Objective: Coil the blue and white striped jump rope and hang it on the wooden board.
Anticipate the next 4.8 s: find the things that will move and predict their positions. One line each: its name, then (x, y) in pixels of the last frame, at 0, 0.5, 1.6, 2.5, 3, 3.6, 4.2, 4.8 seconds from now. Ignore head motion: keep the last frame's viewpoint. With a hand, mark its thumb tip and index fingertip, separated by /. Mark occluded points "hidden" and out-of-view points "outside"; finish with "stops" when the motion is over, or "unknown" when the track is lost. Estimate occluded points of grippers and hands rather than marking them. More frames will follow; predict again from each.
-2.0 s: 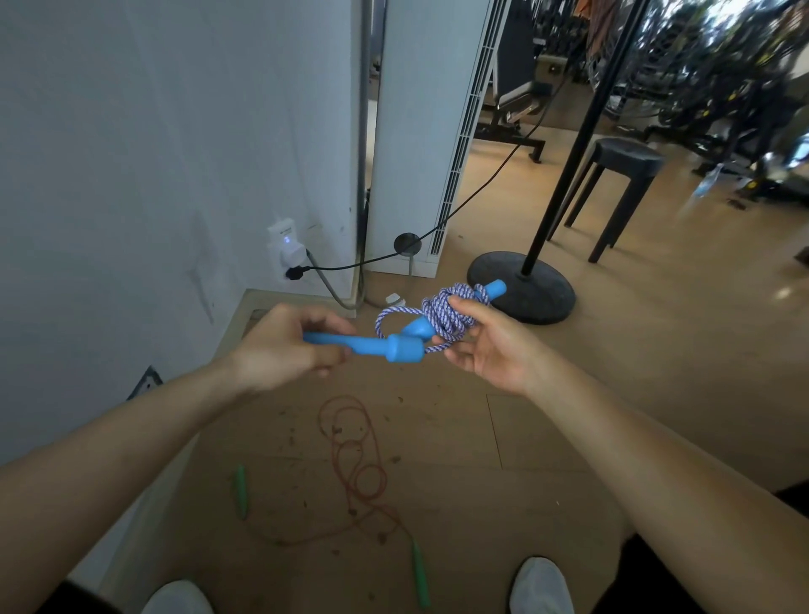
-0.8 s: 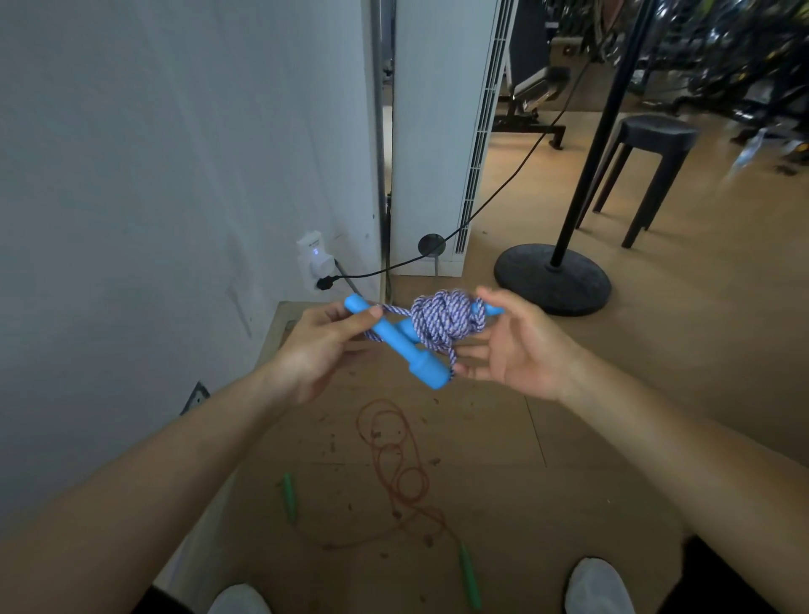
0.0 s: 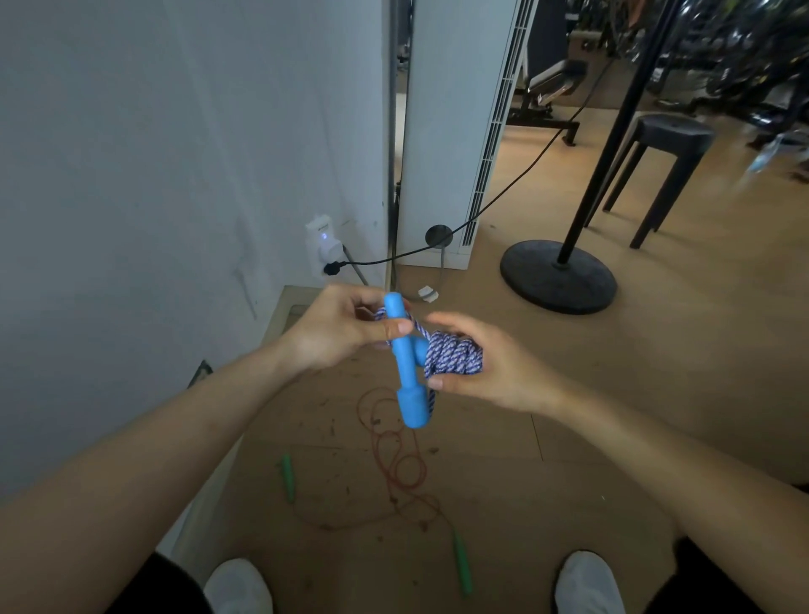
blue and white striped jump rope: (436, 356) (442, 369) (448, 362) (417, 369) (440, 355) (433, 355) (435, 369) (405, 368)
left hand: (410, 326)/(411, 312) (421, 362)/(415, 330) (415, 323)/(411, 302) (387, 296)/(375, 302) (412, 343)/(402, 277) (396, 328)/(384, 319) (398, 304)/(405, 304) (400, 309)/(404, 306)
right hand: (427, 382)/(424, 322) (419, 375)/(461, 372) (419, 367)/(461, 370) (416, 396)/(408, 358) (434, 356)/(433, 333) (419, 375)/(422, 347) (423, 377)/(401, 313) (414, 319)/(415, 315)

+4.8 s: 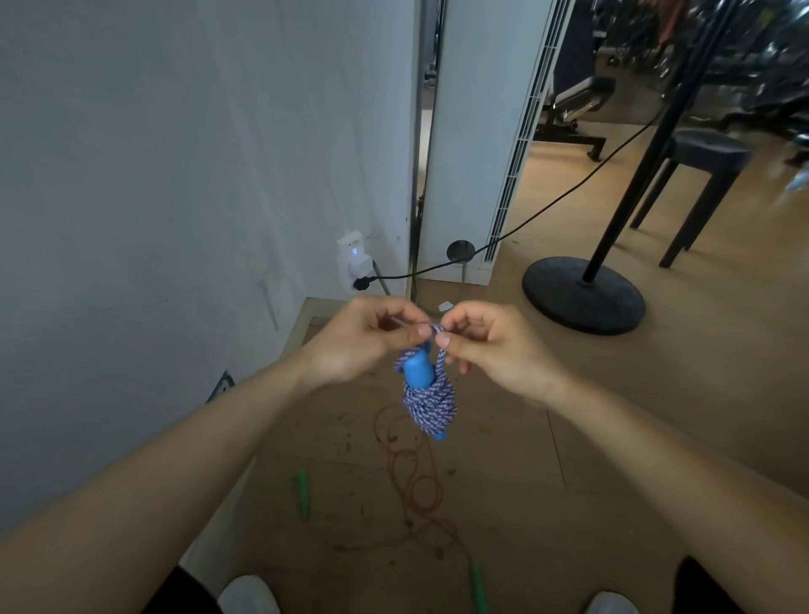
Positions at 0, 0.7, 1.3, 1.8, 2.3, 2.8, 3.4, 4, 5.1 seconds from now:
blue and white striped jump rope: (427, 392) (467, 377) (456, 386) (436, 351) (261, 197) outside outside outside outside
left hand: (424, 331)/(428, 328) (458, 377)/(466, 334) (466, 360)/(471, 352) (405, 309)/(413, 295) (202, 46)/(197, 48) unknown
right hand: (438, 342)/(439, 338) (456, 317)/(454, 315) (477, 301)/(478, 301) (436, 295)/(435, 289) (252, 46)/(254, 37) outside outside outside (428, 388)/(424, 390)

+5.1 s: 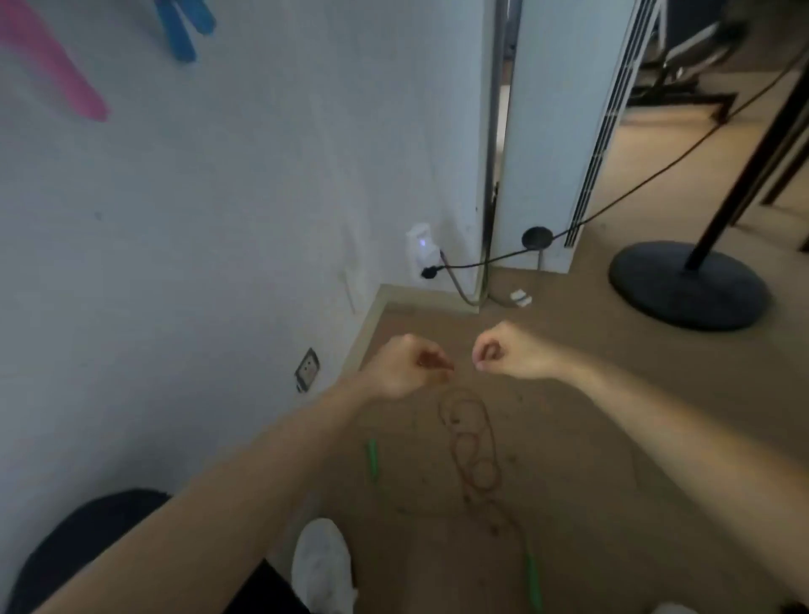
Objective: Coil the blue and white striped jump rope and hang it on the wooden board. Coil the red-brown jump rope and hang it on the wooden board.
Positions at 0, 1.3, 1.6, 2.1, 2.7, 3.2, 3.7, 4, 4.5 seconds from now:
red-brown jump rope with green handles: (470, 466) (465, 432) (463, 396) (463, 311) (484, 321) (494, 312) (532, 265) (538, 263) (532, 308)
left hand: (448, 378)/(448, 376) (400, 389)/(406, 393) (411, 313)/(412, 318) (435, 270)/(448, 286) (466, 301)/(465, 309) (470, 287)/(469, 300) (450, 275)/(458, 276) (493, 308)/(495, 316) (464, 326)/(465, 329)
right hand: (480, 369)/(476, 371) (531, 448)/(530, 446) (536, 353)/(532, 355) (506, 302)/(516, 221) (512, 312)/(522, 257) (500, 327)/(510, 284) (530, 272)/(504, 275) (521, 286)/(492, 278) (524, 343)/(551, 325)

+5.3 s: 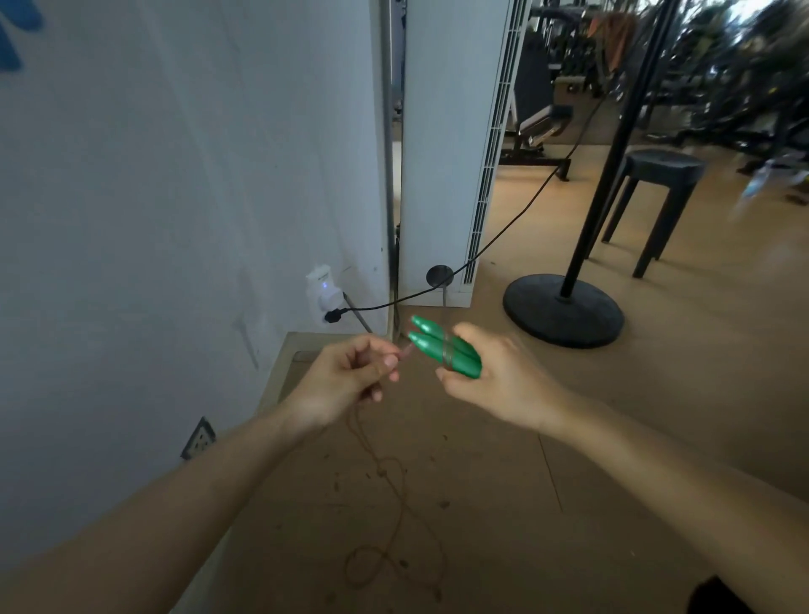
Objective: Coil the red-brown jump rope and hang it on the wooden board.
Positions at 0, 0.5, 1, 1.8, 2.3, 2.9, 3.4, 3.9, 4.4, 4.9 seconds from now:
red-brown jump rope with green handles: (442, 351) (470, 339) (440, 403) (507, 335) (456, 416) (453, 397) (440, 373) (377, 324) (425, 429) (436, 382)
left hand: (393, 360)/(397, 359) (429, 417)/(431, 409) (423, 378)/(422, 368) (441, 452)/(456, 433) (429, 357)/(438, 365) (401, 377)/(431, 338) (435, 394)/(441, 355) (374, 338)/(367, 316) (410, 443)/(435, 416) (432, 414)/(451, 361)
right hand: (438, 374)/(454, 364) (470, 361)/(480, 338) (445, 420)/(431, 375) (502, 354)/(497, 314) (462, 435)/(447, 408) (456, 416)/(447, 388) (449, 392)/(435, 385) (445, 428)/(446, 421) (465, 363)/(464, 361) (462, 331)/(464, 326)

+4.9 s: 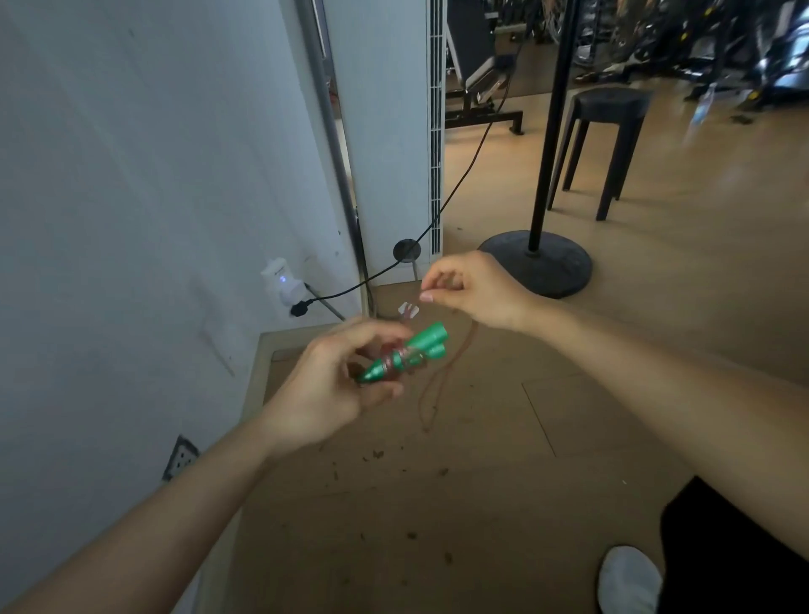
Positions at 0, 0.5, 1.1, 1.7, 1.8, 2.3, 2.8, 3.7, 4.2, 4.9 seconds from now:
red-brown jump rope with green handles: (403, 357) (280, 285) (354, 398) (383, 386) (377, 365) (304, 312) (273, 338) (386, 435) (299, 335) (319, 375)
left hand: (401, 390)/(411, 333) (291, 295)/(265, 285) (352, 418)/(360, 376) (370, 419)/(372, 363) (374, 406)/(373, 335) (310, 321)/(310, 313) (292, 348)/(272, 334) (375, 456)/(389, 418) (303, 340)/(299, 336) (331, 392)/(325, 366)
right hand: (423, 300)/(425, 295) (405, 357)/(400, 342) (400, 334)/(398, 328) (413, 320)/(414, 310) (412, 325)/(412, 320) (420, 360)/(415, 349) (397, 401)/(389, 401) (447, 305)/(436, 299) (423, 354)/(410, 346) (407, 333)/(401, 332)

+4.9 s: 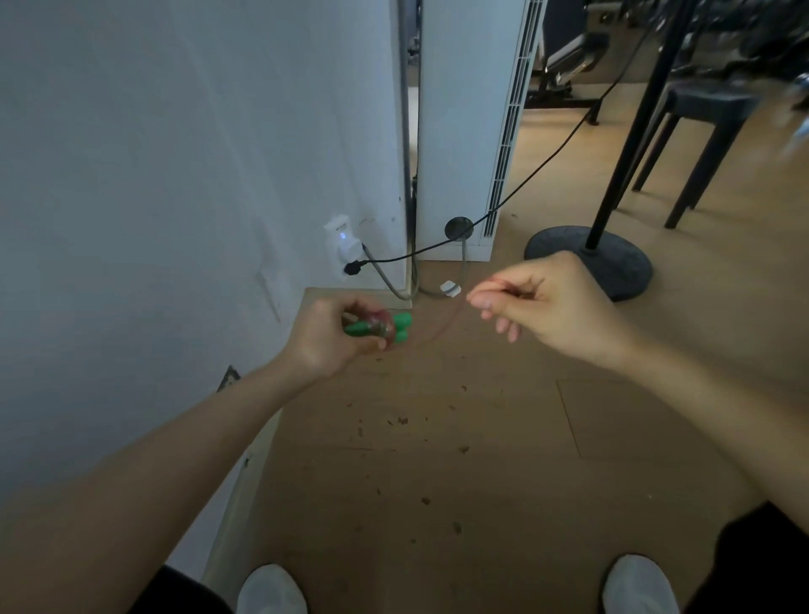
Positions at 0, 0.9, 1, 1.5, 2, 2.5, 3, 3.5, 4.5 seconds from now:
red-brown jump rope with green handles: (380, 327) (436, 389) (430, 381) (364, 327) (457, 389) (444, 365) (385, 306) (419, 314) (458, 317)
left hand: (384, 347)/(382, 320) (438, 416)/(452, 383) (438, 392)/(438, 377) (375, 320)/(370, 320) (456, 415)/(467, 378) (454, 397)/(468, 342) (402, 315)/(385, 290) (429, 343)/(426, 292) (432, 358)/(438, 317)
right hand: (479, 298)/(470, 297) (512, 239)/(500, 220) (521, 228)/(503, 202) (515, 257)/(498, 236) (501, 244)/(479, 218) (506, 279)/(484, 263) (480, 347)/(478, 336) (471, 312)/(464, 306) (453, 315)/(458, 305)

